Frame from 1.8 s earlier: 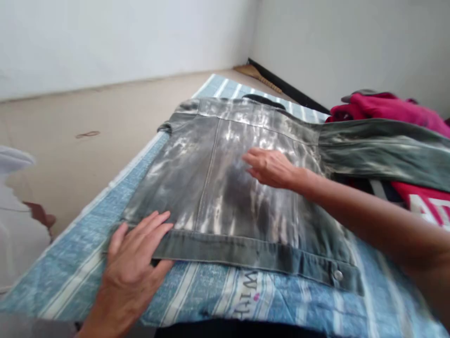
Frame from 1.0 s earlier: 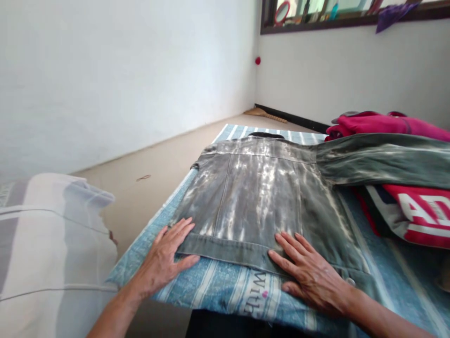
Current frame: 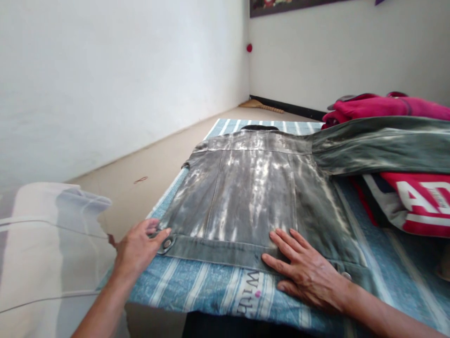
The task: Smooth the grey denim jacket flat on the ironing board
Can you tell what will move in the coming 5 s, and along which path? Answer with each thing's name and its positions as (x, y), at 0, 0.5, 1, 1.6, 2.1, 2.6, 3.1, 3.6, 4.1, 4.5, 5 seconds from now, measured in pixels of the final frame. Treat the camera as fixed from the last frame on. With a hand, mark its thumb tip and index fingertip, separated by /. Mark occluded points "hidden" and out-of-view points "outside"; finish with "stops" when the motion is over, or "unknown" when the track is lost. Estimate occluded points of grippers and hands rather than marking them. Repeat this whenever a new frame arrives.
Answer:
grey tie-dye denim jacket: (257, 190) (260, 189) (260, 189) (260, 189) (266, 189) (269, 189) (270, 187) (270, 187) stops
left hand: (167, 226)/(161, 224) (248, 266)/(256, 257) (251, 263)/(256, 256) (248, 267)/(255, 263) (254, 278)/(247, 270) (263, 262)/(259, 279) (259, 263)/(252, 270) (264, 254)/(263, 281) (263, 254)/(262, 277) stops
right hand: (279, 287)/(263, 259) (281, 277)/(270, 260) (284, 276)/(278, 263) (271, 270)/(261, 262) (273, 270)/(271, 272) (276, 268)/(273, 271) (276, 268)/(272, 271) (276, 270)/(270, 268) (276, 268)/(271, 269) (263, 251)/(261, 254) (264, 244)/(261, 254)

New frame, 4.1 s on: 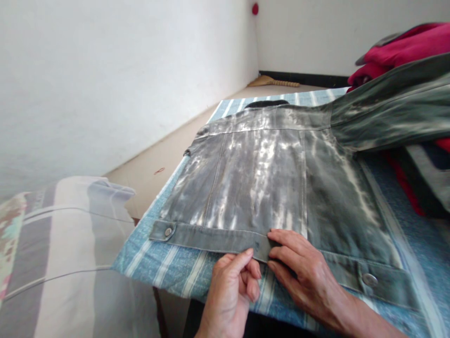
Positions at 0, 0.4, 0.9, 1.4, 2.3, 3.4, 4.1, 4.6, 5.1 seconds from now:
right hand: (274, 263)/(268, 263) (260, 243)/(258, 246) (262, 235)/(258, 246) (261, 236)/(258, 245) (263, 237)/(260, 244) (261, 240)/(258, 246) (258, 239)/(258, 251) (261, 236)/(263, 250) (260, 243)/(253, 248)

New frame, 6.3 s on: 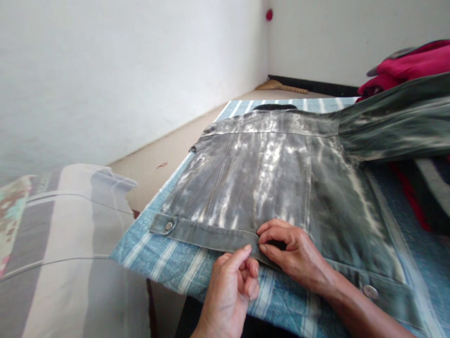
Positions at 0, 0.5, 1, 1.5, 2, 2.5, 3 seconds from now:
left hand: (256, 246)/(254, 271) (255, 246)/(250, 269) (258, 252)/(256, 281) (253, 262)/(259, 280) (240, 248)/(247, 232) (260, 232)/(258, 209) (258, 230)/(257, 208)
right hand: (263, 245)/(260, 252) (265, 245)/(261, 251) (274, 242)/(262, 248) (279, 252)/(261, 259) (302, 264)/(287, 254) (303, 265)/(288, 254) (300, 263)/(285, 254)

